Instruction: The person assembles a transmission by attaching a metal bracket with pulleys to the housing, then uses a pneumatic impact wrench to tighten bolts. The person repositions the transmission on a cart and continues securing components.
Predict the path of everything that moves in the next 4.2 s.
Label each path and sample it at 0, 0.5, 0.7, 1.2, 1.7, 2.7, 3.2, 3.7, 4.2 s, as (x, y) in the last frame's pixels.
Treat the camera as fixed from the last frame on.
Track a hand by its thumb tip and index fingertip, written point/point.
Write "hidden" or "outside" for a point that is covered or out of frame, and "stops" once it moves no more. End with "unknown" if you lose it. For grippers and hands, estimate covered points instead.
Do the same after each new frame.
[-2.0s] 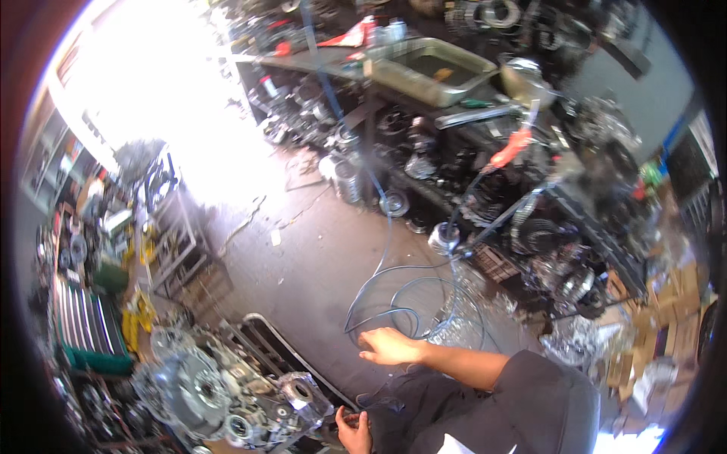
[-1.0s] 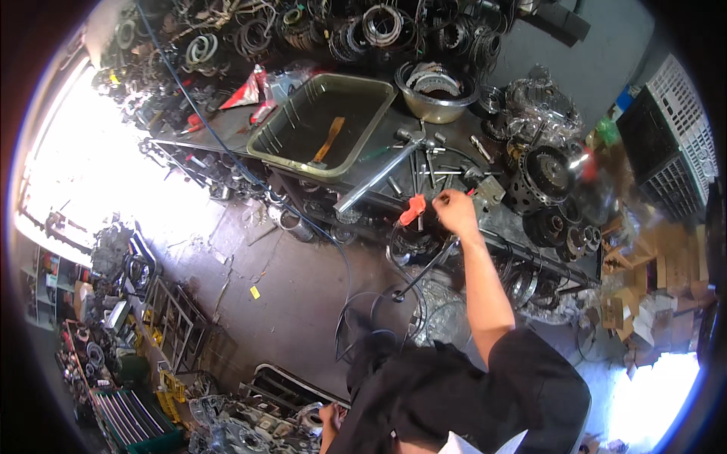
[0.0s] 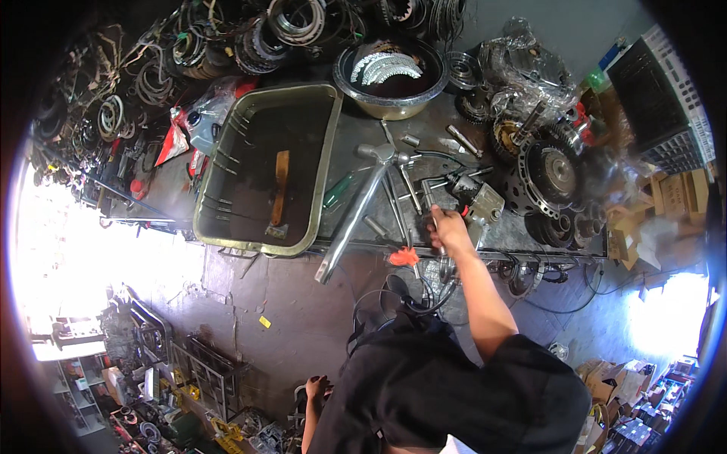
long socket extension bar: (433, 216) (433, 241) (433, 243) (428, 250) (452, 258) (407, 252) (365, 268) (172, 265) (125, 266)
left hand: (323, 374)/(323, 376) (319, 355)/(311, 353) (326, 365)/(318, 364) (317, 357)/(312, 356) (299, 352)/(297, 351) (282, 390)/(285, 391) (247, 352)/(251, 352) (224, 337)/(227, 337) (241, 366)/(245, 366)
right hand: (435, 204)/(428, 220) (440, 225)/(423, 235) (439, 228)/(423, 237) (434, 234)/(424, 242) (455, 233)/(436, 241) (403, 231)/(396, 241) (368, 237)/(363, 242) (168, 276)/(171, 268) (123, 277)/(126, 268)

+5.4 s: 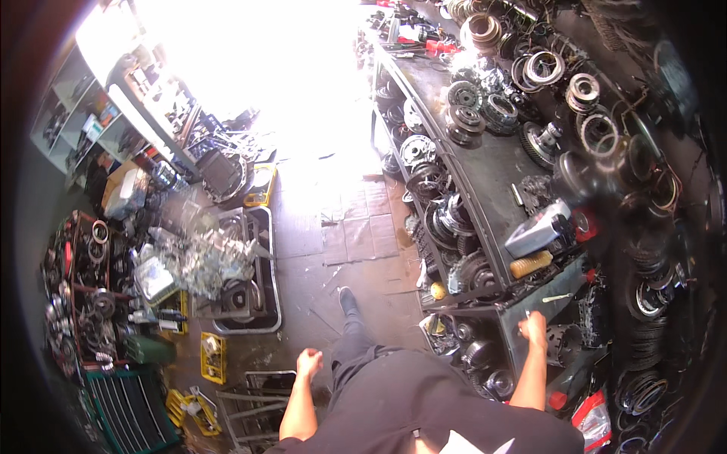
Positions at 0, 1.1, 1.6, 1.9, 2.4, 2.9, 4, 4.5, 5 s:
long socket extension bar: (527, 321) (411, 65) (414, 59) (411, 51) (401, 48) (383, 46) (409, 261) (427, 428) outside
slim chrome deep socket: hidden (407, 60) (405, 56) (402, 47) (400, 41) (381, 41) (446, 259) (453, 437) outside
left hand: (321, 354)/(318, 354) (292, 142)/(294, 144) (316, 82)/(316, 84) (326, 78)/(325, 80) (340, 75)/(339, 77) (378, 47)/(381, 54) (436, 272)/(424, 263) (444, 439)/(435, 429) outside
right hand: (520, 325)/(524, 325) (409, 67)/(411, 64) (405, 63)/(406, 59) (402, 53)/(406, 51) (408, 44)/(405, 46) (388, 42)/(387, 44) (391, 254)/(399, 265) (425, 428)/(420, 434) outside

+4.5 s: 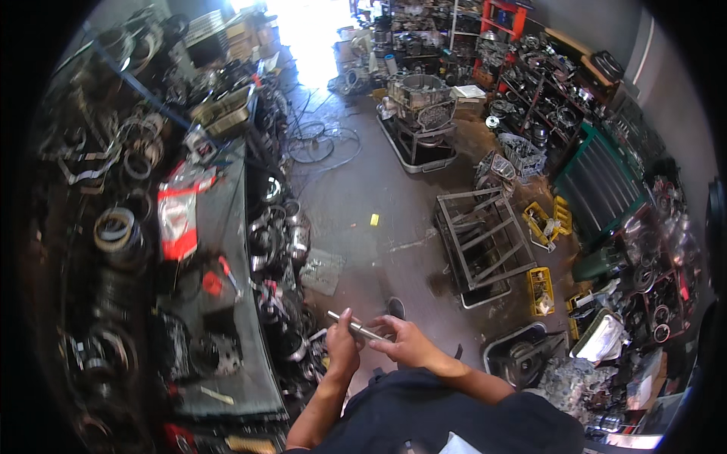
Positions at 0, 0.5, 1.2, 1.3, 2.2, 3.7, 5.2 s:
long socket extension bar: (366, 333) (305, 235) (287, 110) (286, 108) (262, 80) (281, 62) (274, 77)
slim chrome deep socket: (337, 318) (285, 217) (272, 99) (270, 98) (248, 81) (266, 63) hidden
thick steel deep socket: hidden hidden hidden hidden hidden (275, 53) (272, 68)
left hand: (344, 312)/(355, 325) (274, 214)/(285, 222) (275, 102)/(279, 106) (273, 101)/(278, 104) (254, 81)/(256, 81) (267, 64)/(268, 66) (273, 73)/(271, 74)
right hand: (372, 344)/(373, 326) (326, 179)/(323, 177) (336, 97)/(337, 99) (329, 92)/(331, 94) (250, 100)/(247, 103) (274, 52)/(270, 55) (274, 66)/(270, 68)

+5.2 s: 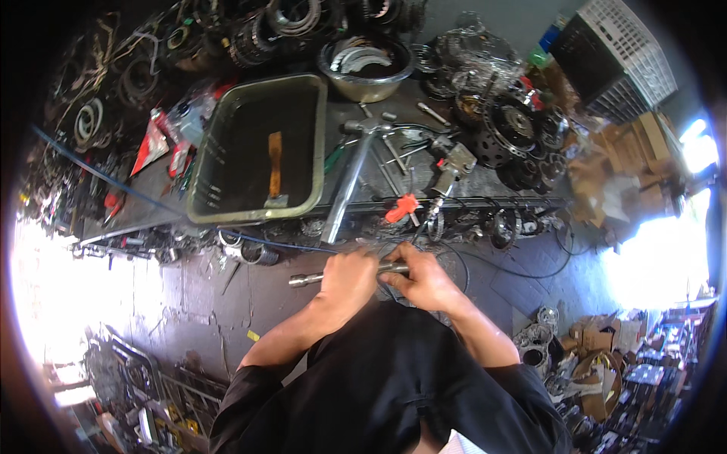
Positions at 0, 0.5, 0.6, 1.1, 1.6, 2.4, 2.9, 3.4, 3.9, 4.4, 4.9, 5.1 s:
pneumatic impact wrench: (457, 161) (457, 161) (460, 165) (471, 159) (496, 250) (469, 419) (455, 429) (404, 440) (360, 440) (361, 439) (360, 434) (358, 433)
long socket extension bar: (320, 277) hidden hidden hidden hidden hidden hidden (429, 444) (385, 442) (388, 448) (387, 439) (386, 436)
slim chrome deep socket: hidden (338, 251) (319, 255) (287, 300) (374, 414) outside outside hidden hidden hidden hidden hidden
thick steel deep socket: (393, 268) (341, 233) (323, 235) (278, 280) (361, 396) outside outside outside (374, 451) (374, 452) (372, 444) (371, 441)
left hand: (367, 271)/(366, 265) (359, 251)/(341, 259) (339, 249)/(322, 262) (299, 284)/(298, 297) (371, 402)/(389, 397) outside outside outside (364, 452)/(372, 450) outside/(369, 452) (363, 448)/(364, 443) (362, 445)/(364, 439)
right hand: (387, 278)/(393, 259) (444, 185)/(452, 184) (446, 179)/(464, 185) (460, 182)/(464, 181) (482, 294)/(465, 286) (489, 432)/(478, 434) (477, 440)/(462, 444) (431, 446)/(417, 446) outside/(374, 453) (385, 453)/(371, 451) stops

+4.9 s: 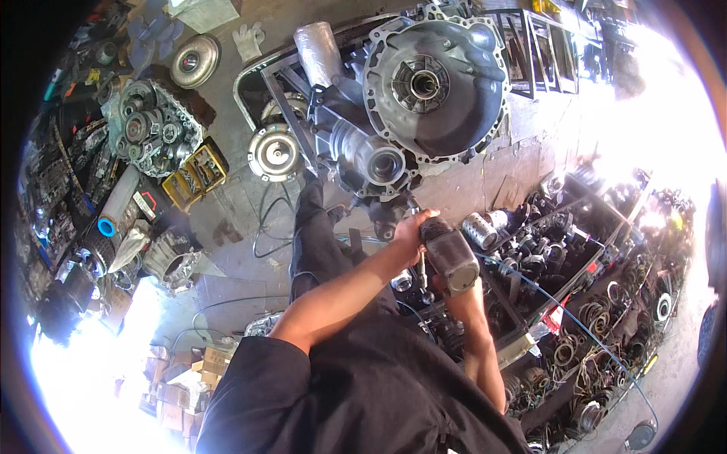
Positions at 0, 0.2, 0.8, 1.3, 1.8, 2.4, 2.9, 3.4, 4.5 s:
pneumatic impact wrench: (450, 254) (450, 251) (446, 254) (444, 235) (344, 292) (308, 257) stops
long socket extension bar: (421, 270) (419, 268) (416, 266) (412, 249) hidden hidden hidden hidden hidden
slim chrome deep socket: hidden hidden hidden hidden (353, 239) (325, 221) (331, 218) stops
thick steel deep socket: (413, 207) (413, 204) (411, 205) (408, 189) (361, 229) (331, 209) (335, 206) (336, 202) (338, 201)
left hand: (435, 211)/(432, 218) (433, 211)/(429, 217) (430, 208)/(428, 216) (424, 196)/(427, 202) (367, 248)/(356, 255) (334, 223)/(321, 224) (337, 220)/(325, 218) stops
right hand: (440, 279)/(445, 255) (441, 275)/(445, 250) (439, 277)/(441, 256) (437, 265)/(442, 255) (361, 295)/(365, 280) (321, 260)/(326, 249) stops

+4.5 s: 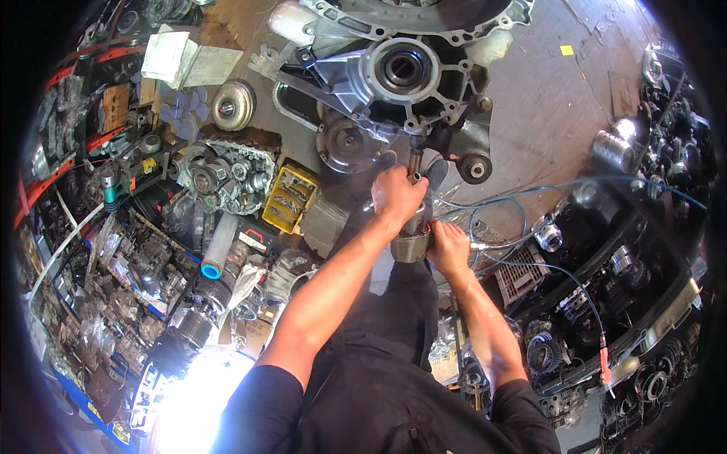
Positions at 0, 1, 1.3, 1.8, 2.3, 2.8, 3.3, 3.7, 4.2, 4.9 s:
pneumatic impact wrench: (411, 239) (410, 241) (412, 239) (411, 237) (412, 237) (413, 237) (421, 222) (437, 226) (431, 225) (442, 205)
slim chrome deep socket: (416, 177) (414, 176) (415, 172) (417, 171) (417, 169) (415, 168) (422, 168) (443, 159) (440, 159) hidden
thick steel deep socket: (416, 159) (417, 160) (418, 158) (419, 157) (419, 155) (417, 154) (423, 153) (443, 146) (441, 147) hidden
left hand: (424, 179)/(411, 180) (423, 181)/(413, 175) (426, 177)/(415, 177) (426, 175)/(416, 175) (426, 174)/(416, 176) (426, 170)/(416, 173) (427, 171)/(419, 173) (444, 164)/(438, 165) (444, 165)/(440, 166) (439, 148)/(435, 153)
right hand: (432, 237)/(432, 224) (432, 242)/(430, 224) (434, 236)/(433, 224) (435, 238)/(433, 223) (435, 235)/(433, 221) (435, 236)/(432, 222) (437, 232)/(434, 209) (454, 220)/(451, 206) stops

